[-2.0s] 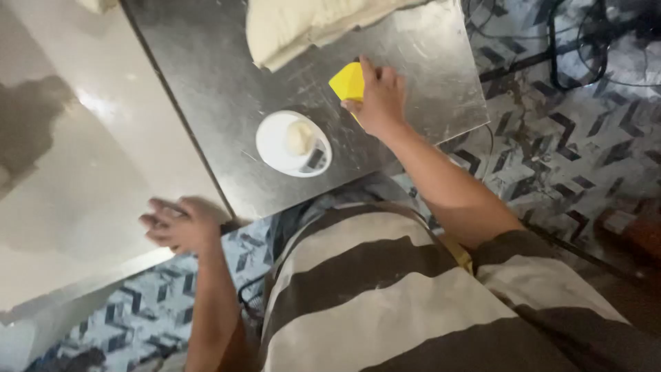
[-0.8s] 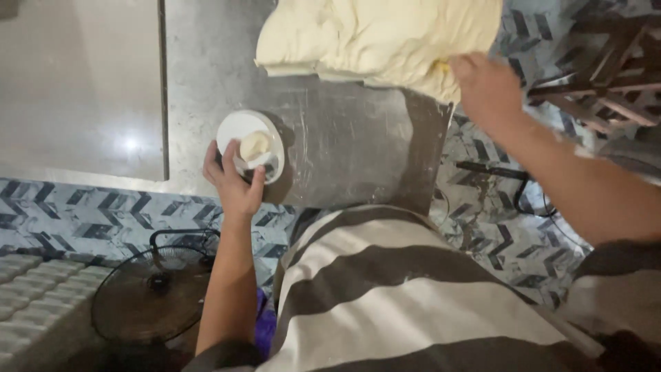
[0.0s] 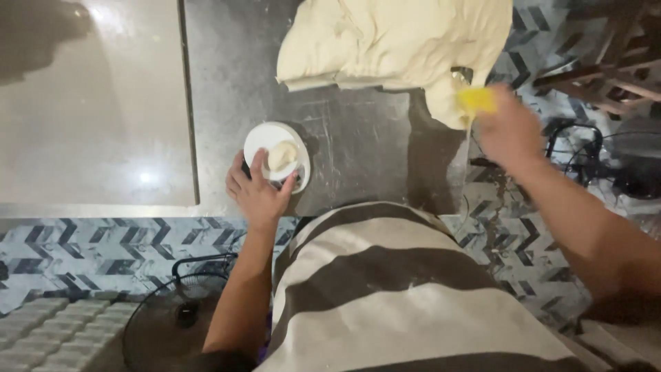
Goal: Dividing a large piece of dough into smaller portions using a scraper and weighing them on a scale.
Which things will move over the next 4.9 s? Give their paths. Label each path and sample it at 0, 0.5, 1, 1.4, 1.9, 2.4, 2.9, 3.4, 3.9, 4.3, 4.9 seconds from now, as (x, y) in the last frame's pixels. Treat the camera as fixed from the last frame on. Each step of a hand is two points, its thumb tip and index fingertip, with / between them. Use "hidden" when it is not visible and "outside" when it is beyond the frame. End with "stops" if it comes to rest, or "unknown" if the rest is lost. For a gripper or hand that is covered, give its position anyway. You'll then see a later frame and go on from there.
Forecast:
yellow dough scraper: (476, 100) (475, 81) (488, 115) (437, 54) (455, 70) (409, 64) (418, 115) (375, 61) (398, 105) (355, 55) (370, 53)
long dough strip: hidden hidden hidden hidden hidden (415, 133) (402, 140) (396, 148) (386, 143) (379, 143) (379, 143)
right hand: (483, 117)/(488, 94) (476, 80)/(478, 59) (484, 108)/(479, 102) (454, 62)/(454, 54) (451, 85)/(453, 62) (428, 70)/(428, 67) (409, 125)/(405, 99) (393, 68)/(387, 62) (391, 110)/(394, 73) (369, 62)/(365, 50) (372, 68)/(367, 46)

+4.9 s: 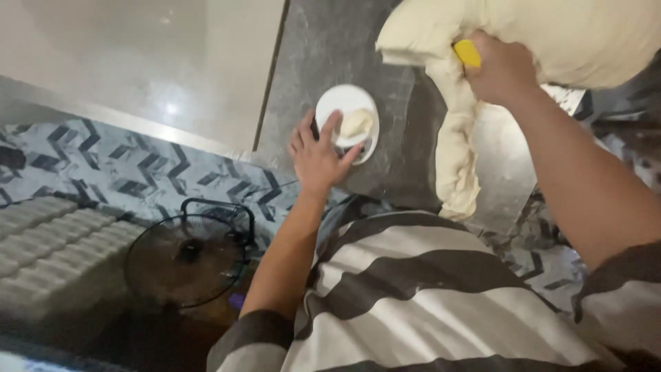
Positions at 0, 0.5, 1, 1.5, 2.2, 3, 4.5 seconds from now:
yellow dough scraper: (468, 54) (531, 129) (427, 125) (419, 37) (423, 108) (372, 15) outside
long dough strip: (455, 145) (455, 145) (409, 163) (429, 161) (410, 166) (410, 153) (480, 255)
left hand: (356, 146)/(335, 115) (358, 153)/(336, 122) (356, 154)/(333, 122) (347, 142)/(322, 117) (338, 140)/(317, 115) (342, 144)/(322, 120) (349, 263)/(359, 249)
right hand: (464, 70)/(467, 46) (529, 123)/(556, 108) (414, 140)/(424, 117) (439, 46)/(436, 33) (415, 126)/(421, 95) (385, 19)/outside (568, 211)/(537, 201)

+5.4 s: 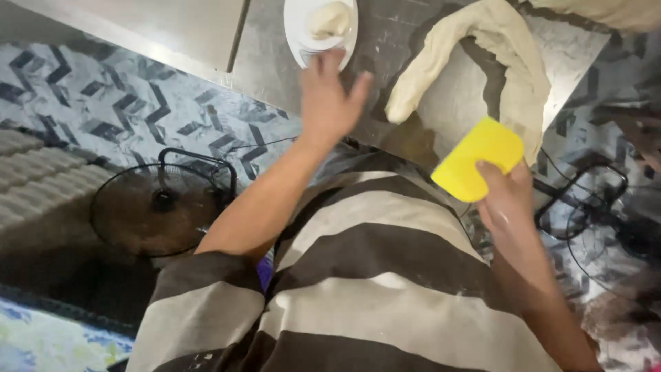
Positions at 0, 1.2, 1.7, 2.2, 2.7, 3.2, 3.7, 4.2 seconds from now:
yellow dough scraper: (478, 158) (412, 122) (395, 130) (412, 134) (504, 146) (511, 146) (462, 154) (397, 120)
long dough strip: (496, 36) (563, 76) (568, 81) (598, 86) stops
small dough piece: (329, 20) (329, 20) (329, 20) (329, 20) (329, 20) (383, 41) (393, 119) (381, 134)
left hand: (368, 80)/(347, 51) (394, 145)/(391, 134) (389, 143)/(383, 129) (384, 38)/(371, 22) (466, 129)/(497, 96) (404, 85)/(402, 46) (393, 129)/(401, 100) (385, 142)/(386, 122)
right hand: (483, 161)/(491, 135) (414, 138)/(428, 120) (401, 150)/(412, 130) (408, 144)/(417, 128) (506, 146)/(513, 136) (515, 148)/(526, 138) (461, 160)/(474, 149) (401, 139)/(413, 128)

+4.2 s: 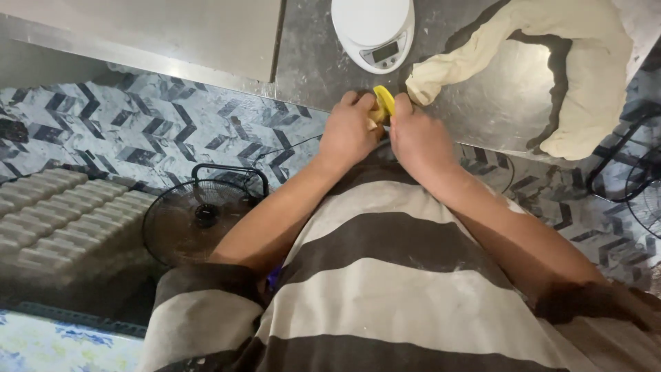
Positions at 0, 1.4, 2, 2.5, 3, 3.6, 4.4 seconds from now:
yellow dough scraper: (384, 101) (434, 105) (442, 105) (456, 94) (457, 94) (404, 81) (475, 86)
long dough strip: (573, 26) (573, 26) (573, 26) (512, 31) (529, 31) (518, 40) (517, 36)
small dough piece: hidden (355, 37) (337, 19) (337, 19) (346, 23) hidden hidden
small dough piece: hidden hidden hidden hidden hidden (393, 95) (322, 10)
left hand: (376, 126)/(374, 105) (352, 52)/(336, 28) (340, 114)/(335, 95) (421, 92)/(396, 96) (343, 22)/outside (399, 108)/(385, 73) (410, 59)/(393, 32)
right hand: (391, 120)/(402, 107) (431, 108)/(441, 93) (438, 108)/(447, 91) (457, 96)/(462, 81) (457, 98)/(466, 80) (413, 100)/(422, 75) (473, 86)/(485, 67)

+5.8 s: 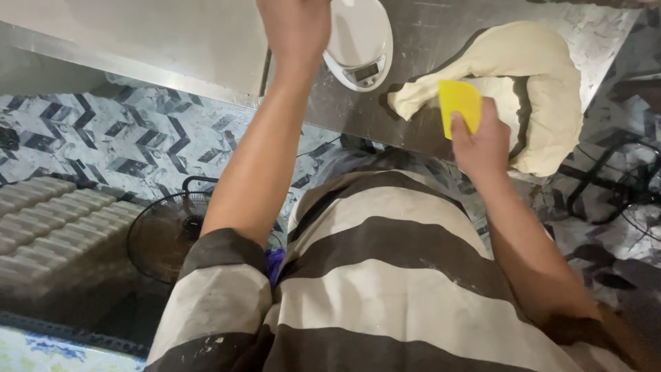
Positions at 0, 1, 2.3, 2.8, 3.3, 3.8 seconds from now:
yellow dough scraper: (460, 106) (464, 115) (418, 107) (455, 120) (425, 71) (465, 129)
long dough strip: (537, 60) (537, 60) (537, 60) (537, 60) (479, 82) (405, 114)
small dough piece: hidden (341, 28) (348, 36) (325, 14) hidden hidden
small dough piece: hidden hidden hidden hidden (412, 92) (300, 40)
right hand: (458, 113)/(473, 99) (463, 115)/(473, 99) (411, 113)/(426, 101) (449, 125)/(463, 114) (428, 89)/(439, 67) (459, 135)/(467, 125)

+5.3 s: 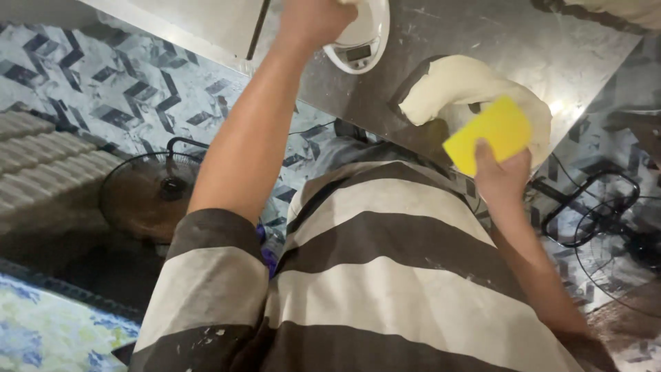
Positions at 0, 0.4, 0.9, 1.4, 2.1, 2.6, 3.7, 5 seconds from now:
yellow dough scraper: (489, 134) (427, 89) (437, 74) (472, 112) (452, 116) (411, 82) (400, 95) (425, 114)
small dough piece: hidden hidden (414, 121) outside (338, 1) (338, 1) hidden hidden
left hand: (349, 10)/outside (408, 80)/(392, 62) (410, 138)/(406, 118) outside (403, 92)/(401, 79) (389, 85)/(392, 74) (384, 112)/(377, 94) (375, 121)/(366, 110)
right hand: (490, 137)/(492, 128) (435, 107)/(445, 89) (434, 87)/(445, 72) (472, 116)/(485, 101) (449, 121)/(462, 106) (409, 93)/(426, 81) (403, 108)/(417, 96) (420, 120)/(430, 100)

